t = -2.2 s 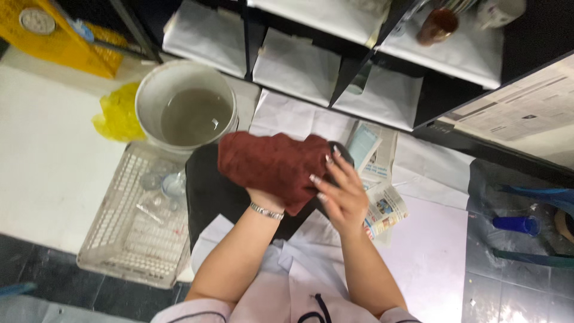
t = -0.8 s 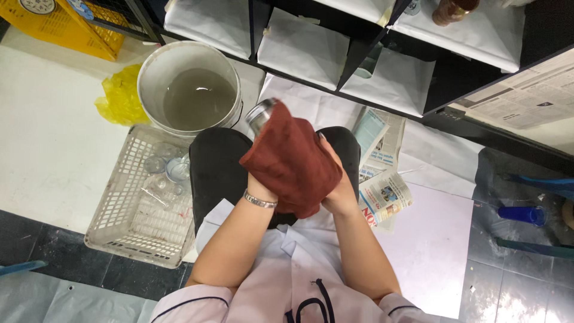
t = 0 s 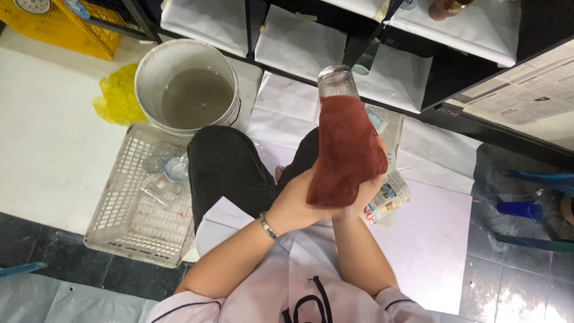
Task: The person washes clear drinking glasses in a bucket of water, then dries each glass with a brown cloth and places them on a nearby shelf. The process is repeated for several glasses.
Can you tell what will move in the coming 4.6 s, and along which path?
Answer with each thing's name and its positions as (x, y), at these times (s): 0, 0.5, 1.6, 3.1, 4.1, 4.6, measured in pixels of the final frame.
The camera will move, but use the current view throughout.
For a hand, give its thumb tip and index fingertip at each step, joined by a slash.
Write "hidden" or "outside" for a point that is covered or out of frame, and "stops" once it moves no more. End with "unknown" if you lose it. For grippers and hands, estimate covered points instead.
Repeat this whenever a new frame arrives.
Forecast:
brown cloth: (346, 151) (342, 149) (334, 172) (344, 214) (365, 221) (374, 196)
tall ribbed clear glass: (339, 90) (338, 91) (271, 172) (297, 191) (312, 207) (314, 188)
left hand: (344, 211)/(332, 155) (294, 180)/(292, 172) (258, 163)/(271, 154) (283, 167)/(285, 165) (289, 194)/(293, 185) (291, 176)/(292, 164)
right hand: (351, 154)/(369, 135) (362, 151)/(373, 138) (350, 148)/(385, 112) (322, 268)/(292, 197) (392, 259)/(340, 187) (382, 193)/(346, 172)

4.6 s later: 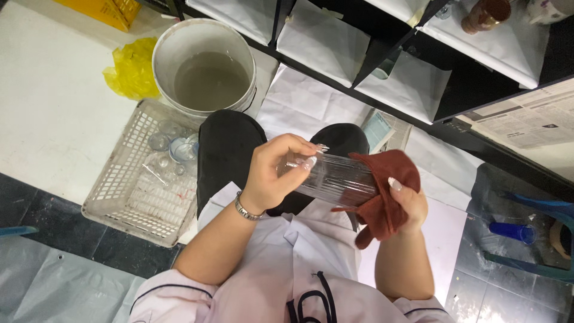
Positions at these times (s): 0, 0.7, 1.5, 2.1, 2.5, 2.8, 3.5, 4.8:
brown cloth: (387, 193) (379, 172) (443, 226) (325, 179) (350, 170) (360, 163) (328, 176) (350, 158)
tall ribbed clear glass: (330, 178) (330, 180) (313, 123) (356, 147) (384, 138) (381, 129) (280, 140) (354, 131)
left hand: (310, 162)/(312, 151) (318, 210)/(321, 164) (294, 172)/(313, 132) (333, 191)/(329, 150) (326, 184)/(319, 146) (335, 218)/(312, 172) (288, 190)/(276, 126) (341, 206)/(315, 143)
right hand: (397, 190)/(361, 167) (366, 166)/(358, 157) (364, 235)/(371, 175) (318, 172)/(343, 134) (345, 160)/(400, 136) (325, 161)/(360, 131) (313, 199)/(317, 175) (342, 177)/(348, 132)

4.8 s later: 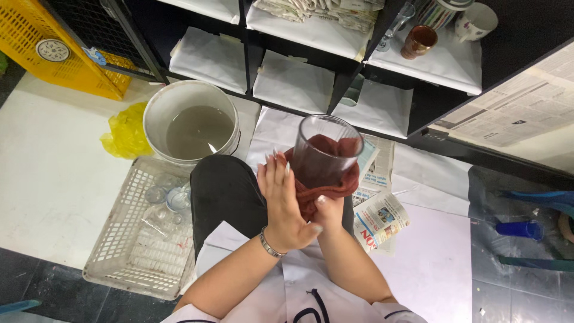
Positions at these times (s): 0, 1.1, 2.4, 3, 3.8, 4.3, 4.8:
brown cloth: (325, 179) (329, 199) (353, 222) (350, 233) (332, 218) (333, 229) (367, 213)
tall ribbed clear glass: (324, 154) (326, 183) (321, 208) (319, 206) (308, 194) (300, 198) (313, 188)
left hand: (318, 225)/(285, 171) (278, 199)/(294, 173) (286, 205)/(304, 187) (285, 179)/(315, 190) (275, 176)/(295, 175) (273, 171)/(293, 179) (278, 190)/(288, 168)
right hand: (318, 198)/(321, 157) (360, 205)/(350, 176) (364, 284)/(327, 200) (385, 230)/(335, 196) (325, 227)/(301, 188) (338, 208)/(317, 192) (326, 207)/(334, 190)

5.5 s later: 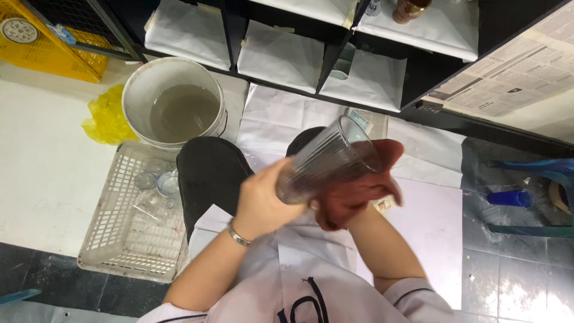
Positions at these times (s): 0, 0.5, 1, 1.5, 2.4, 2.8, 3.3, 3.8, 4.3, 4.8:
brown cloth: (359, 187) (339, 177) (358, 163) (461, 80) (460, 32) (452, 37) (451, 77) (293, 151) (244, 164) (284, 113)
tall ribbed clear glass: (325, 161) (333, 183) (373, 145) (509, 47) outside outside outside stops
left hand: (306, 199)/(291, 159) (314, 229)/(315, 192) (283, 165)/(296, 161) (263, 188)/(269, 187) (251, 183)/(260, 183) (252, 181)/(261, 180) (257, 176)/(265, 176) (274, 169)/(267, 146) (239, 163)/(235, 158) (229, 169)/(217, 151)
right hand: (328, 190)/(358, 139) (328, 199)/(327, 146) (360, 168)/(371, 139) (496, 62)/(500, 60) (449, 0)/(457, 6) (448, 12)/(448, 15) (436, 83)/(439, 85) (290, 167)/(287, 155) (265, 191)/(259, 158) (284, 108)/(294, 94)

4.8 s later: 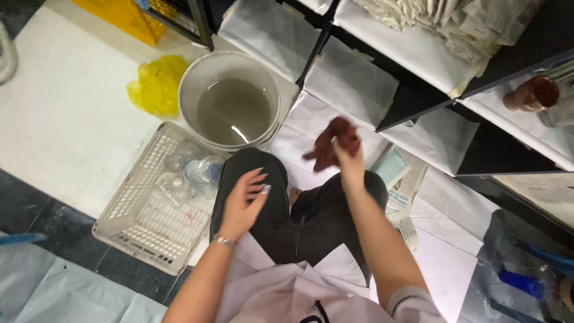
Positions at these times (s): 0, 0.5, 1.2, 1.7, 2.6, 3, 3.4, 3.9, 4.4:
brown cloth: (334, 144) (342, 89) stops
smooth clear drinking glass: (199, 173) (199, 173) (199, 173) (208, 179) (154, 165) (173, 110) (220, 106) (228, 112) (220, 110)
left hand: (266, 192)/(258, 170) (220, 205)/(218, 204) (232, 201)/(220, 187) (224, 199)/(222, 200) (201, 204)/(192, 200) (227, 136)/(212, 132) (235, 145)/(229, 141) (241, 146)/(236, 148) (241, 145)/(236, 148)
right hand: (337, 141)/(350, 127) (313, 145)/(314, 137) (317, 160)/(313, 155) (326, 162)/(322, 160) (233, 174)/(216, 139) (224, 139)/(219, 104) (244, 133)/(251, 109) (246, 145)/(254, 118) (242, 142)/(246, 119)

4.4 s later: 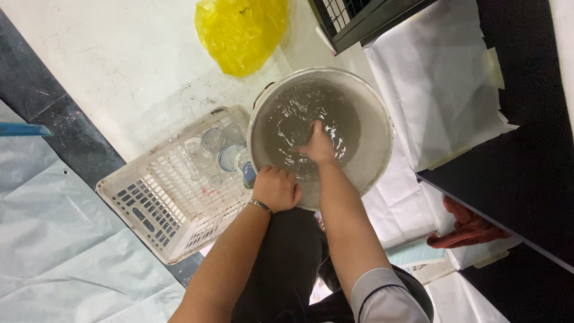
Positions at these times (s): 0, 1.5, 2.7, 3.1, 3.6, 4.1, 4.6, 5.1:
smooth clear drinking glass: (300, 133) hidden hidden (312, 117) (293, 117) (303, 118) (253, 143) (245, 164)
left hand: (297, 186)/(287, 185) (298, 182)/(290, 181) (297, 179)/(290, 178) (296, 180)/(290, 179) (288, 172)/(281, 171) (285, 169)/(258, 120) (269, 158)/(236, 121) (262, 180)/(226, 147)
right hand: (293, 150)/(315, 123) (304, 146)/(303, 146) (298, 154)/(296, 152) (297, 136)/(299, 133) (328, 118)/(316, 124) (334, 130)/(329, 140) (319, 128)/(311, 131) (318, 161)/(324, 158)

